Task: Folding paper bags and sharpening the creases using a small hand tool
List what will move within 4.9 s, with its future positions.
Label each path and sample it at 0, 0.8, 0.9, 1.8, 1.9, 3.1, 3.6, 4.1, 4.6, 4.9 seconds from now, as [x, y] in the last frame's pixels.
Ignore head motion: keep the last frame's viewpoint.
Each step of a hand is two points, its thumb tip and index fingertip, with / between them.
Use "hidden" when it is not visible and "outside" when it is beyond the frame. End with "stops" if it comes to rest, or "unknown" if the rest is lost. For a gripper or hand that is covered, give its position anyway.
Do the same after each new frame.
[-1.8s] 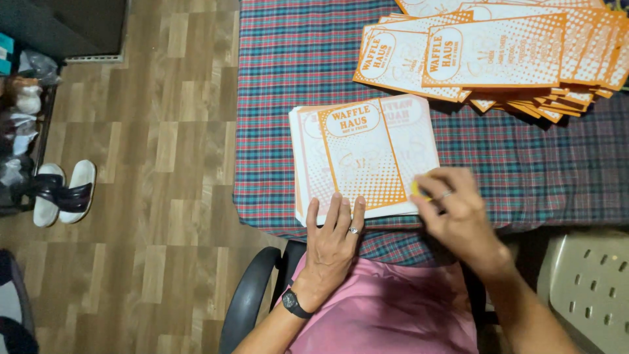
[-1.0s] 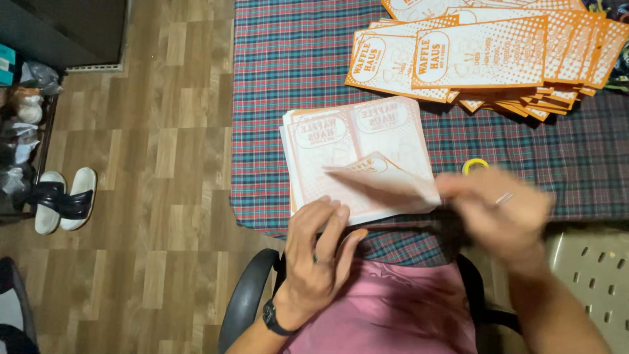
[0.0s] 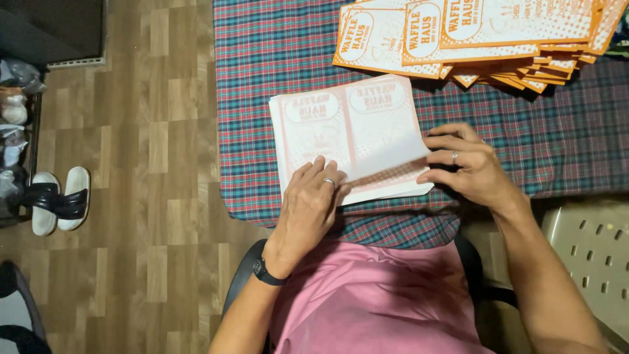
white Waffle Haus sheet with faint reversed print: [351, 139] [353, 139] [354, 140] [353, 143] [351, 138] [364, 138] [359, 160] [354, 131] [340, 123] [348, 122]
left hand: [347, 185]/[341, 177] [356, 190]/[345, 184] [355, 194]/[345, 184] [357, 203]/[342, 187] [324, 174]/[303, 155] [330, 162]/[323, 151] [327, 155]/[320, 145] [313, 151]/[307, 144] [301, 148]/[299, 149] [315, 145]/[310, 146]
right hand: [420, 178]/[423, 163] [415, 170]/[420, 160] [413, 165]/[420, 162] [394, 142]/[397, 124] [407, 143]/[409, 119] [406, 146]/[416, 135] [399, 147]/[401, 141] [414, 156]/[418, 146] [438, 141]/[440, 137] [368, 191]/[369, 183]

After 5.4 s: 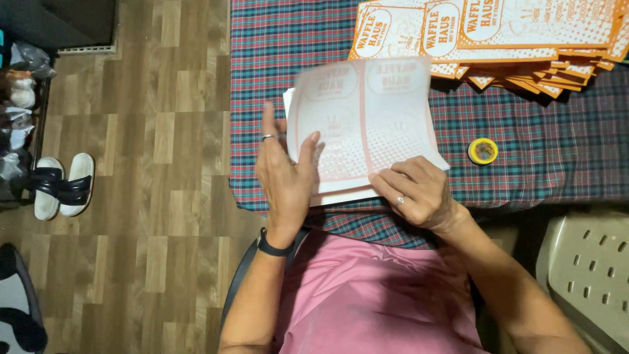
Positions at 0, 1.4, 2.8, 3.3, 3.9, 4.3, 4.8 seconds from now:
left hand: [312, 133]/[265, 108] [319, 188]/[307, 189] [310, 183]/[303, 188] [312, 187]/[325, 188] [327, 206]/[334, 181] [363, 218]/[356, 181] [360, 223]/[376, 173]
right hand: [376, 186]/[372, 181] [370, 180]/[374, 181] [376, 176]/[376, 169] [377, 178]/[379, 171] [391, 174]/[391, 169] [395, 178]/[393, 169] [401, 175]/[408, 167]

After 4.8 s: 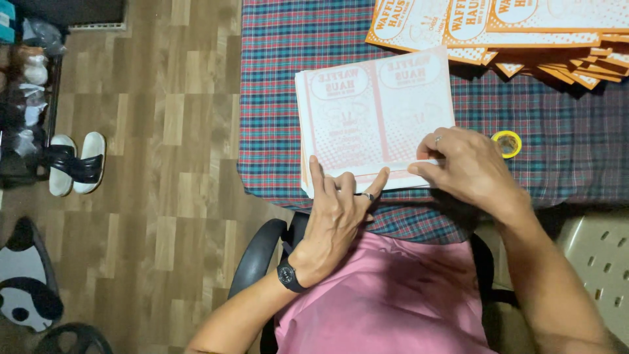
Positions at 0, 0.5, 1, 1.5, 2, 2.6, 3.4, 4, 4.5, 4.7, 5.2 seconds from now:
small round yellow creasing tool: [505, 145] [505, 145] [505, 145] [505, 145] [505, 145] [454, 157] [448, 159] [393, 170] [394, 172] [478, 151] [391, 171]
left hand: [371, 216]/[390, 166] [326, 189]/[406, 166] [324, 188]/[406, 163] [325, 189]/[411, 166] [327, 190]/[409, 165] [345, 194]/[407, 165] [342, 191]/[407, 163] [337, 189]/[381, 163] stops
right hand: [416, 168]/[423, 160] [433, 162]/[437, 159] [434, 162]/[439, 160] [440, 160]/[447, 158] [450, 164]/[457, 153] [448, 170]/[458, 151] [443, 167]/[446, 156] [387, 178]/[386, 170] [388, 183]/[385, 171] [467, 161]/[474, 151] [384, 181]/[382, 167]

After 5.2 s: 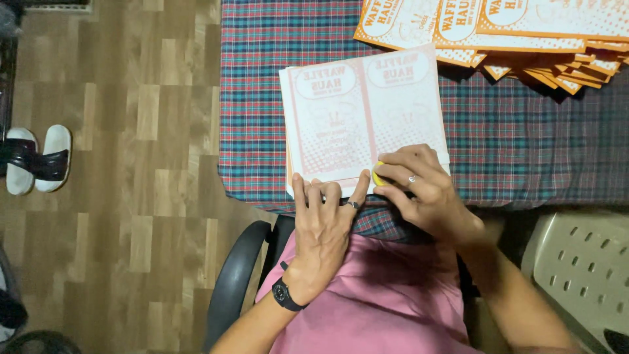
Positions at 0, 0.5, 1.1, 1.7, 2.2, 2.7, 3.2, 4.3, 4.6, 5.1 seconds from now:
small round yellow creasing tool: [379, 174] [365, 174] [341, 178] [270, 176] [273, 170] [268, 164] hidden [268, 168] stops
white Waffle Haus sheet with faint reversed print: [368, 114] [368, 114] [368, 114] [368, 114] [368, 114] [368, 114] [367, 116] [340, 124] [344, 100] [351, 107]
left hand: [327, 195]/[369, 169] [344, 202]/[345, 177] [354, 207]/[343, 174] [282, 184]/[267, 171] [282, 180]/[279, 167] [278, 170]/[275, 159] [311, 183]/[308, 185] [333, 194]/[337, 190] [366, 165]/[365, 157] [377, 186]/[379, 177]
right hand: [373, 186]/[371, 171] [359, 186]/[358, 163] [360, 197]/[365, 169] [368, 183]/[370, 177] [367, 182]/[369, 176] [369, 182]/[370, 177] [369, 184]/[369, 178] [391, 154]/[384, 148] [424, 153]/[428, 138] [416, 178]/[414, 174]

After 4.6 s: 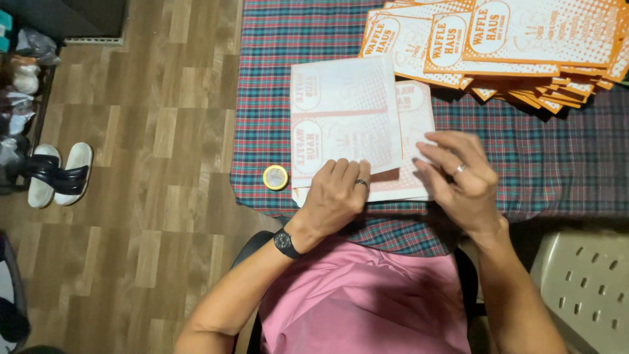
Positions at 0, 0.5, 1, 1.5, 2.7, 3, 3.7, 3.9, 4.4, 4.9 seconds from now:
white Waffle Haus sheet with faint reversed print: [345, 116] [352, 123] stops
left hand: [364, 173]/[364, 166] [375, 193]/[377, 186] [398, 190]/[390, 186] [402, 180]/[392, 179] [397, 180]/[385, 178] [396, 180]/[385, 179] [375, 192]/[365, 179] [360, 187]/[345, 185] [359, 181]/[344, 187] [322, 184]/[309, 190]
right hand: [416, 161]/[418, 147] [411, 185]/[409, 182] [411, 186]/[412, 186] [411, 182]/[414, 180] [412, 183]/[416, 180] [412, 182]/[419, 175] [403, 203]/[395, 192] [397, 205]/[387, 187] [387, 205]/[380, 186] [385, 204]/[381, 185]

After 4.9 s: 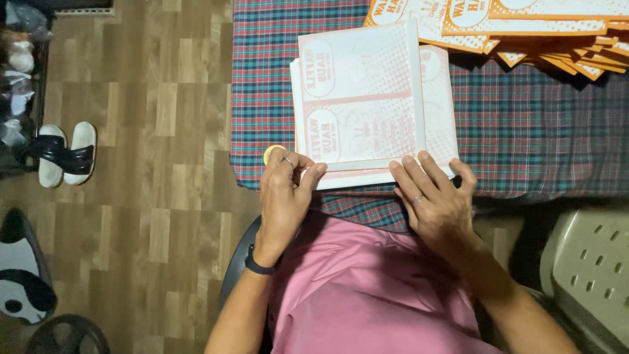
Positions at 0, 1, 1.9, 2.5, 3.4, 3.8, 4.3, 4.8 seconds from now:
small round yellow creasing tool: [275, 155] [275, 155] [275, 155] [364, 164] [312, 159] [308, 162] [340, 163] [388, 160]
left hand: [325, 165]/[312, 171] [337, 178]/[337, 175] [294, 162]/[282, 142] [367, 175]/[378, 159] [326, 177]/[322, 158] [322, 175]/[318, 156] [355, 175]/[352, 156] [395, 180]/[400, 155]
right hand: [394, 186]/[389, 165] [392, 185]/[378, 167] [392, 186]/[379, 167] [393, 186]/[380, 168] [392, 186]/[391, 164] [408, 181]/[418, 149] [407, 183]/[415, 154] [392, 198]/[395, 166]

